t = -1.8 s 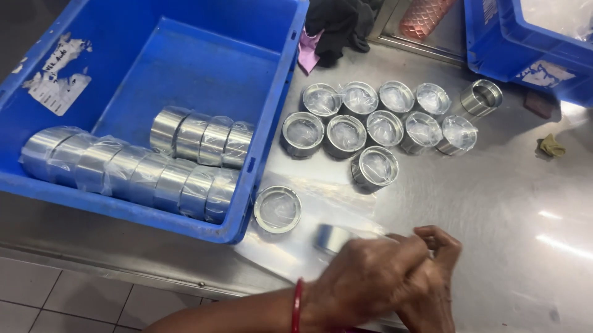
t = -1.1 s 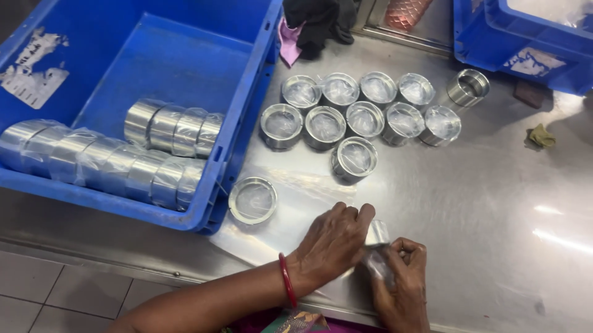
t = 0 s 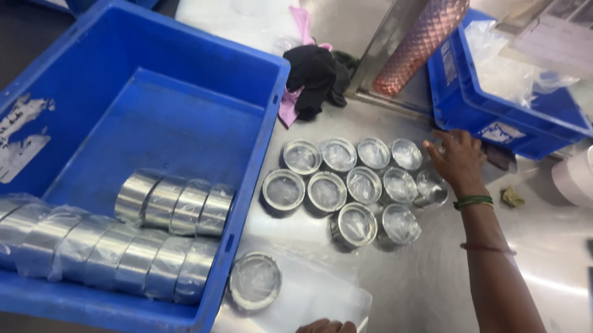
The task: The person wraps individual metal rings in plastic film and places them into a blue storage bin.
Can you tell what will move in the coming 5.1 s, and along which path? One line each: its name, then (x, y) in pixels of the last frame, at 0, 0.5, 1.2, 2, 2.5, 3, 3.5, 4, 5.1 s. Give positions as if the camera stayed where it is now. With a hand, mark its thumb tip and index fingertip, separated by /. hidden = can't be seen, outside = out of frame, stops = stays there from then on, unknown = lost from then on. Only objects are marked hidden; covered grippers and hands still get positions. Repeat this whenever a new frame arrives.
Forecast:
metal ring: (398, 225) (398, 225) (398, 225) (398, 225) (398, 225) (398, 225) (379, 223) (423, 284) (465, 295)
metal ring: (460, 203) (464, 237) outside outside outside (423, 241) (387, 214) (433, 278) (481, 289)
wrapped metal ring: (398, 186) (398, 186) (398, 186) (398, 186) (398, 186) (398, 186) (398, 186) (398, 186) (436, 199)
left hand: (343, 329)/(336, 327) outside outside/(340, 328) outside/(347, 321) outside (333, 309)/(326, 282) (324, 309)/(322, 281) (358, 286)/(358, 265) (430, 240)/(431, 191)
right hand: (426, 144)/(437, 134) (440, 242)/(462, 216) (376, 310)/(374, 305) outside outside/(360, 328) (430, 219)/(417, 222) (368, 246)/(368, 202) (418, 295)/(426, 261) (452, 297)/(471, 268)

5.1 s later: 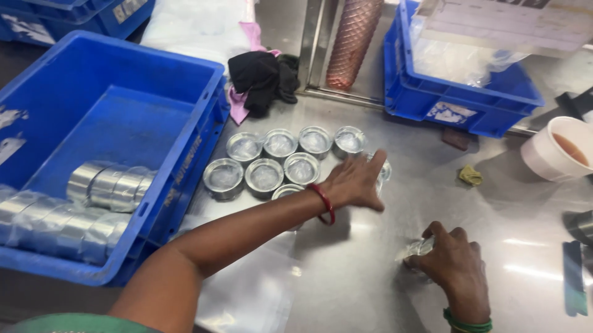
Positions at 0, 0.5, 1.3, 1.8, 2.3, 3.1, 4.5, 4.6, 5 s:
metal ring: (420, 247) (423, 245) (392, 274) (200, 165) (76, 139) (95, 171) hidden hidden hidden
wrapped metal ring: (378, 169) (384, 178) (374, 284) (163, 159) (45, 137) (38, 167) (20, 153) stops
wrapped metal ring: (382, 178) (384, 187) (384, 279) (185, 163) (60, 139) (70, 168) hidden hidden hidden
wrapped metal ring: (288, 194) (288, 194) (288, 194) hidden hidden hidden (363, 218) (363, 202) (298, 159)
wrapped metal ring: (264, 177) (264, 177) (264, 177) hidden hidden hidden (273, 189) (273, 194) (263, 201)
left hand: (377, 208)/(377, 164) (375, 201)/(392, 172) (373, 299)/(385, 254) (148, 160)/(160, 125) (23, 153)/(56, 113) (107, 138)/(120, 150) (273, 210)/(287, 171) (268, 216)/(290, 178) (258, 217)/(281, 179)

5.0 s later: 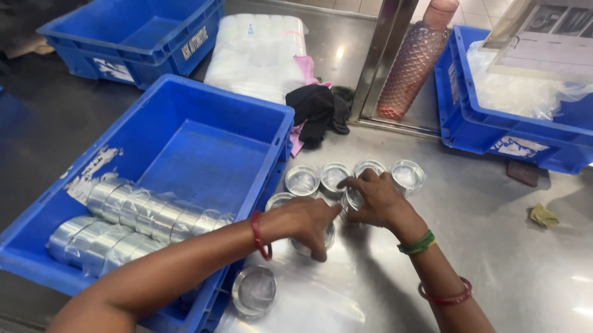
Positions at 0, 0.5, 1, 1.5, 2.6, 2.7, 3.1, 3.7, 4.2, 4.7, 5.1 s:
wrapped metal ring: (357, 196) (390, 269) (453, 276) (433, 295) (250, 185) (252, 183) (243, 195) stops
wrapped metal ring: (315, 236) (333, 176) (380, 226) (396, 277) (219, 175) (224, 172) (211, 176) (191, 181) stops
wrapped metal ring: (353, 203) (390, 279) (434, 278) (421, 290) (236, 179) (238, 176) (227, 191) stops
wrapped metal ring: (335, 178) (340, 182) (391, 234) (406, 281) (231, 174) (233, 171) (223, 177) (208, 186) stops
wrapped metal ring: (301, 181) (301, 181) (301, 181) (301, 181) (301, 181) (301, 181) (301, 181) (368, 230) (420, 162) (403, 179) (455, 239)
wrapped metal ring: (279, 203) (279, 203) (279, 203) (279, 203) (279, 203) (279, 203) (279, 203) (291, 211) (299, 216) (383, 175) (381, 203)
wrapped metal ring: (370, 171) (370, 171) (370, 171) (370, 171) (370, 171) (370, 171) (370, 171) (370, 171) (370, 171) (387, 184) (392, 210)
wrapped metal ring: (406, 177) (406, 177) (406, 177) (406, 177) (406, 177) (406, 177) (406, 177) (406, 177) (406, 177) (401, 188) (432, 240)
left hand: (313, 255)/(334, 213) (341, 196)/(353, 159) (383, 252)/(385, 216) (387, 302)/(407, 258) (234, 193)/(246, 162) (244, 191)/(255, 159) (251, 184)/(257, 167) (282, 231)/(307, 195) (309, 227)/(316, 190) (385, 201)/(392, 164) (390, 223)/(388, 192)
right hand: (350, 220)/(344, 185) (386, 292)/(381, 253) (423, 289)/(435, 255) (409, 318)/(424, 257) (242, 175)/(244, 162) (252, 173)/(247, 160) (299, 154)/(300, 128) (345, 240)/(368, 222) (403, 180)/(410, 160) (389, 199)/(397, 170) (425, 250)/(431, 224)

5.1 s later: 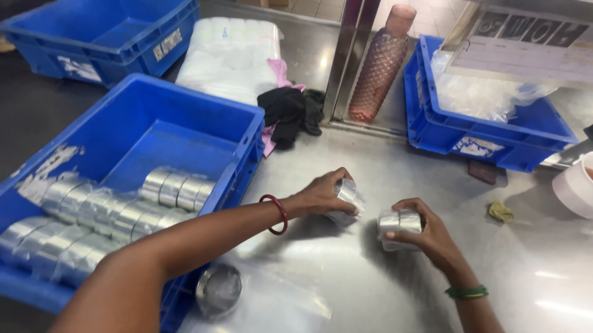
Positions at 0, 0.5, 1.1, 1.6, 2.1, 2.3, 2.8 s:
wrapped metal ring: (410, 228) (388, 257) (188, 135) (143, 157) (149, 173) (156, 176) (155, 179)
wrapped metal ring: (341, 197) (357, 247) (153, 133) (107, 152) (96, 165) (99, 167) (103, 170)
wrapped metal ring: (350, 203) (365, 251) (164, 134) (115, 153) (105, 166) (114, 170) (116, 173)
wrapped metal ring: (389, 229) (377, 253) (183, 133) (140, 155) (141, 169) (151, 172) (156, 177)
left hand: (351, 216)/(350, 186) (348, 270)/(360, 231) (150, 140)/(171, 94) (115, 153)/(132, 134) (143, 146)/(155, 147) (153, 144)/(161, 152) (161, 155)/(171, 152)
right hand: (384, 240)/(390, 215) (367, 285)/(376, 224) (179, 164)/(190, 98) (124, 182)/(151, 133) (150, 175)/(159, 147) (170, 169)/(206, 177) (162, 170)/(201, 179)

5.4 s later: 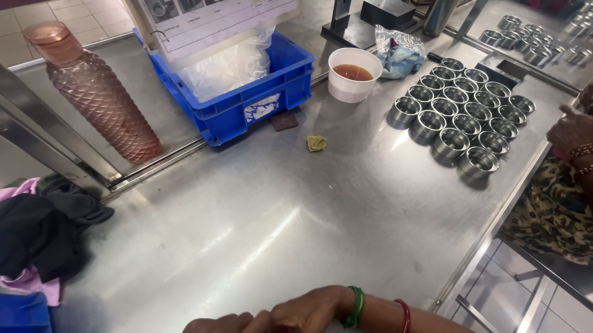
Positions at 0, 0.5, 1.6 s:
left hand: (268, 323)/(255, 325) (220, 306)/(206, 320) outside
right hand: outside (329, 199)/(314, 220) outside

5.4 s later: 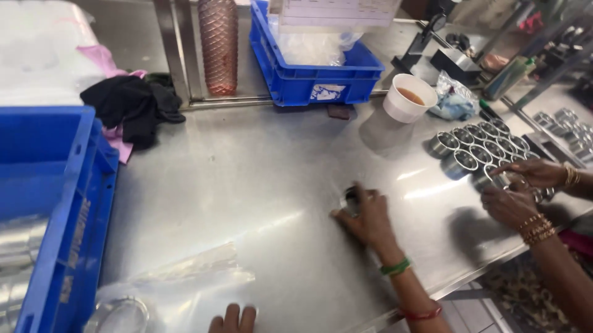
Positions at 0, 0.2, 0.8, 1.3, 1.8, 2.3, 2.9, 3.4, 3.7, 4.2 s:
metal ring: (353, 199) (301, 246) (265, 286) (223, 324) (271, 302) (292, 304) (269, 231) (264, 210) stops
metal ring: hidden hidden (395, 197) (395, 197) (395, 197) (395, 197) (395, 197) (395, 197) (382, 221) (318, 283)
clear plastic bag: hidden hidden outside outside (293, 288) (293, 304) (269, 231) (264, 207) stops
left hand: (245, 319)/(245, 303) (243, 314)/(236, 311) (232, 330)/(210, 328) (208, 316)/(203, 316) unknown
right hand: (334, 214)/(356, 182) (287, 268)/(298, 217) (268, 307)/(260, 261) outside/(234, 294) (287, 303)/(288, 297) (274, 327)/(296, 283) (269, 214)/(272, 207) (376, 180)/(404, 167) (355, 226)/(373, 195) (311, 285)/(320, 246)

